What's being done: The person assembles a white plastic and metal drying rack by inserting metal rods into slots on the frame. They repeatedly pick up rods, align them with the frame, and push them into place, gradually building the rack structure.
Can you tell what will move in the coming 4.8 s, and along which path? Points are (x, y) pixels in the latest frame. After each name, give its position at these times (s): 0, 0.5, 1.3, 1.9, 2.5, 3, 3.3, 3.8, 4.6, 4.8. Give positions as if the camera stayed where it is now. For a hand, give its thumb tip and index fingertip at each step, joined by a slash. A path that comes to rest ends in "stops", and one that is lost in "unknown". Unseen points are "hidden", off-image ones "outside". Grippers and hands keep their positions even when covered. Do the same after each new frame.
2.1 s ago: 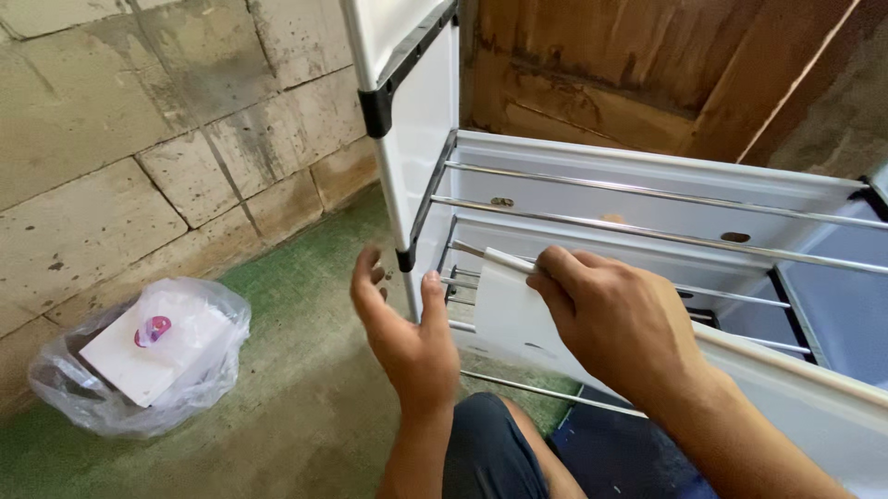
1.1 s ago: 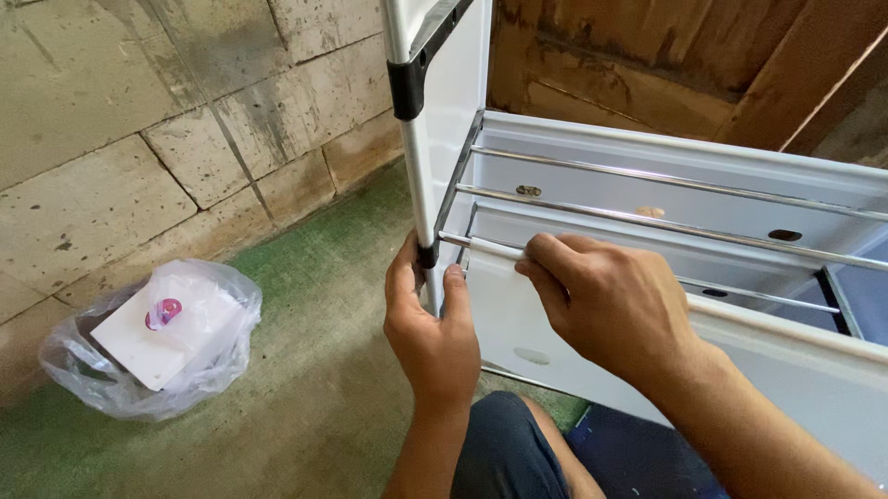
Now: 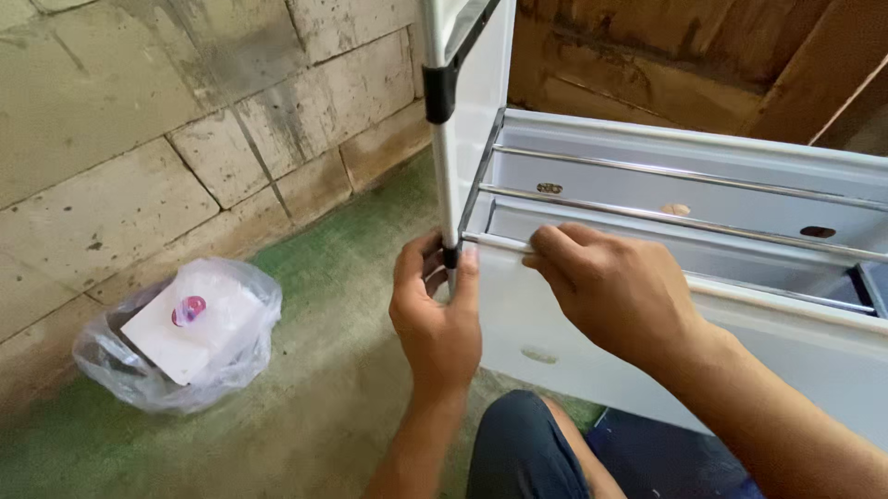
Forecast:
white plastic panel on metal rod: (721, 330) (836, 348) outside (770, 326) (770, 326) (770, 326) (770, 326) (887, 393) outside outside
white plastic and metal rack frame: (673, 215) (696, 229) (688, 227) (666, 215) (644, 204) (667, 230) stops
left hand: (469, 257)/(441, 231) (452, 265)/(458, 225) (458, 255)/(461, 225) (468, 279)/(428, 228) (471, 284)/(419, 220) (457, 284)/(408, 238) (581, 338)/(544, 289) (644, 326)/(640, 325) (556, 303)/(549, 302) (543, 300)/(534, 300)
right hand: (530, 265)/(548, 260) (588, 282)/(600, 272) (699, 320)/(690, 264) (510, 258)/(520, 247) (466, 240)/(499, 249) (498, 264)/(503, 230) (731, 353)/(736, 339) outside outside outside

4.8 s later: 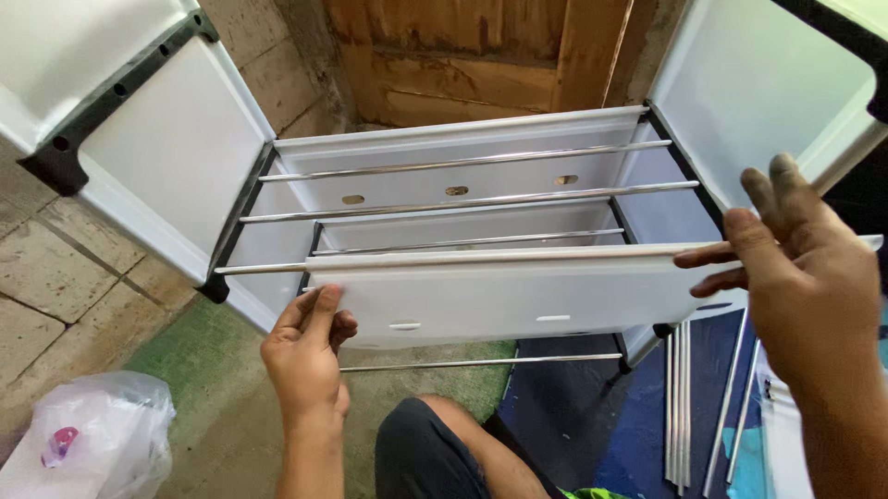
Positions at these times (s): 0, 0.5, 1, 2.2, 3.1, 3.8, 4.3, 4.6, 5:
white plastic panel on metal rod: (555, 294) (494, 280) (480, 285) (477, 294) (476, 291) (478, 293) (471, 299) stops
left hand: (331, 292)/(330, 294) (261, 306)/(257, 303) (625, 272)/(613, 216) (733, 237)/(740, 226) (730, 242)/(740, 225) (731, 242)/(744, 222) (723, 242)/(739, 223) (724, 241)/(737, 223) (712, 243)/(665, 245)
right hand: (744, 209)/(778, 164) (793, 208)/(788, 164) (783, 245)/(810, 241) (745, 245)/(767, 231) stops

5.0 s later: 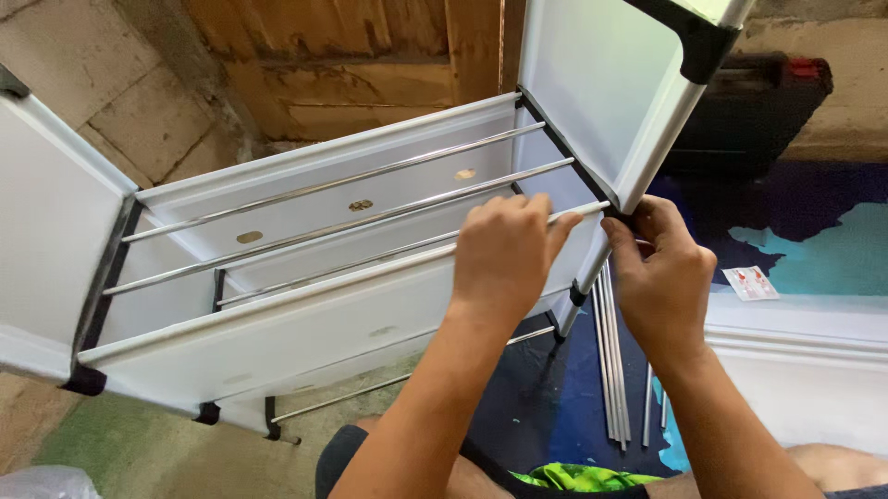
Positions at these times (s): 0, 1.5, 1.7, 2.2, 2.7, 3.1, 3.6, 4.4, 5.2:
white plastic panel on metal rod: (358, 319) (358, 263) (348, 262) (355, 261) (345, 292) (354, 279) (372, 308) (371, 310) (363, 246)
left hand: (577, 220)/(540, 228) (431, 243)/(442, 244) (432, 241)/(442, 230) (524, 277)/(518, 266) (537, 243)/(508, 235) (361, 293)/(318, 287) (328, 292)/(280, 305) (327, 296)/(281, 302) (290, 296)/(282, 259)
right hand: (609, 217)/(622, 203) (615, 224)/(629, 208) (616, 221)/(626, 208) (617, 221)/(625, 211) (617, 218)/(625, 205) (614, 212)/(621, 205) (569, 220)/(608, 212) (564, 229)/(602, 213) (591, 234)/(555, 249)

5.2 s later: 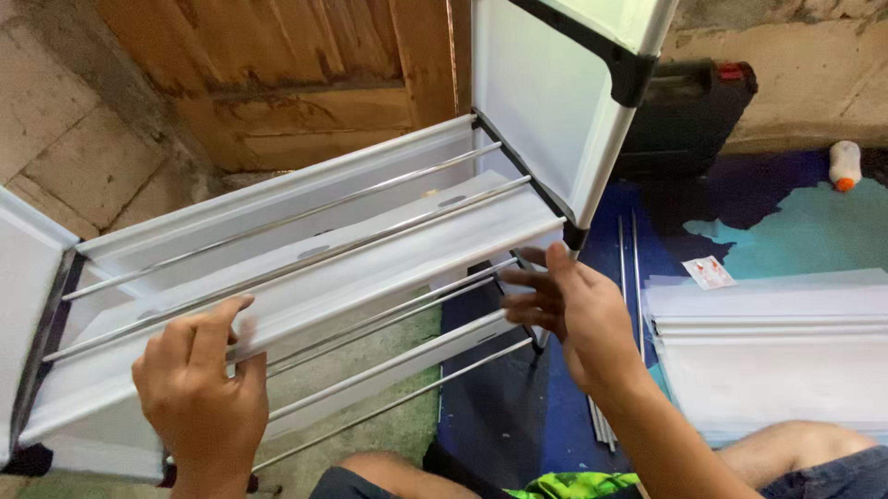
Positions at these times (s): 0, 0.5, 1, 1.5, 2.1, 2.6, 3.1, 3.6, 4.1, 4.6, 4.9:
white plastic panel on metal rod: (333, 277) (345, 276) (348, 263) (393, 324) stops
white plastic and metal rack frame: (312, 256) (312, 256) (312, 256) (312, 256) (315, 256) (315, 264) (300, 263) (302, 262) (310, 264) (307, 260) (327, 267)
left hand: (257, 338)/(244, 299) (359, 283)/(326, 244) (378, 268)/(343, 243) (3, 431)/outside (81, 432)/(12, 441) (83, 404)/(17, 444) (20, 449)/outside (39, 413)/(47, 413) (9, 421)/(8, 428) (434, 232)/(402, 189) (499, 207)/(478, 212)
right hand: (563, 247)/(529, 263) (541, 223)/(520, 233) (546, 222)/(527, 232) (613, 224)/(592, 236) (580, 233)/(583, 220) (573, 236)/(592, 223) (569, 272)/(590, 237) (551, 205)/(550, 196) (557, 201)/(563, 209) (625, 175)/(559, 195) (576, 188)/(552, 202)

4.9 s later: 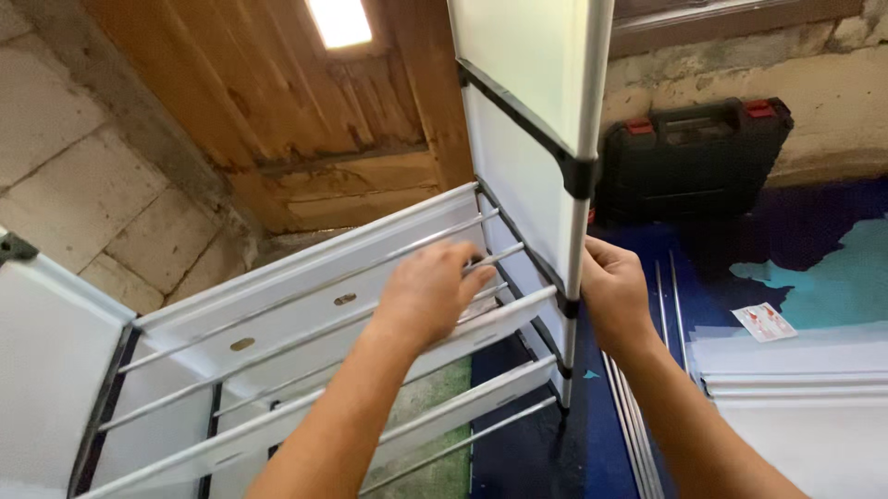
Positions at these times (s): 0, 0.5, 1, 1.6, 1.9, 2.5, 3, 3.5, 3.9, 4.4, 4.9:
white plastic and metal rack frame: (333, 326) (348, 313) (338, 334) (344, 322) (336, 337) (355, 335) (363, 337) (360, 331) (364, 334) (348, 319) (352, 329)
left hand: (490, 267)/(474, 268) (513, 250)/(497, 260) (480, 229)/(464, 227) (491, 222)/(485, 222) (490, 235)/(476, 230) (494, 270)/(466, 248) (480, 226)/(465, 217) (473, 223)/(464, 216) (479, 224)/(468, 222) (477, 223)/(471, 221) (477, 221)/(474, 216)
right hand: (569, 243)/(549, 256) (562, 244)/(542, 256) (520, 227)/(506, 230) (516, 227)/(510, 222) (512, 233)/(502, 243) (524, 232)/(509, 231) (524, 231)/(512, 212) (525, 236)/(511, 216) (520, 227)/(515, 207) stops

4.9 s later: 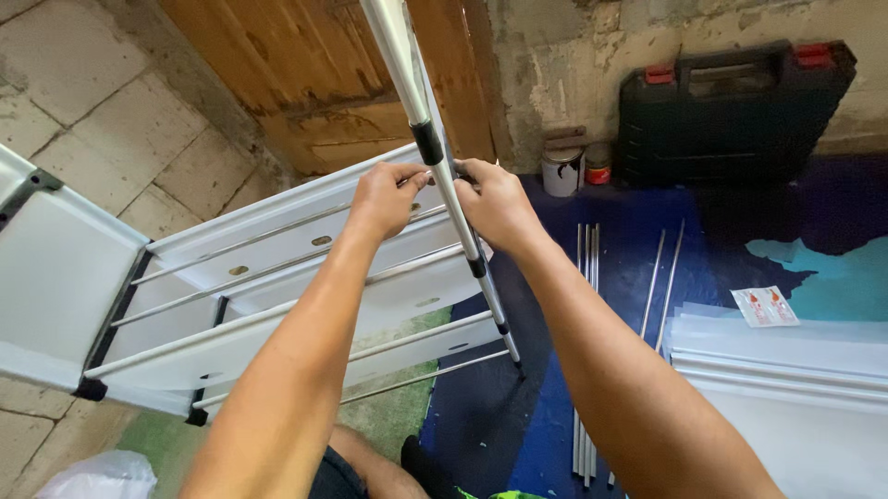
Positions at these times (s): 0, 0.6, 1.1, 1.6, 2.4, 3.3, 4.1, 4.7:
white plastic panel on metal rod: (264, 347) (264, 347) (264, 347) (264, 347) (264, 347) (268, 352) (242, 290) (201, 345)
white plastic and metal rack frame: (298, 266) (293, 261) (293, 258) (291, 258) (289, 262) (281, 260) stops
left hand: (425, 175)/(427, 170) (445, 182)/(430, 175) (425, 196)/(420, 223) (429, 188)/(419, 201) (435, 224)/(412, 249) (259, 316)/(306, 327) (259, 299)/(281, 293) (251, 334)/(231, 316)
right hand: (455, 179)/(453, 163) (453, 176)/(447, 165) (459, 196)/(455, 178) (473, 205)/(458, 188) (465, 263)/(471, 216) (417, 276)/(418, 277) (409, 239)/(409, 242) (379, 284)/(381, 259)

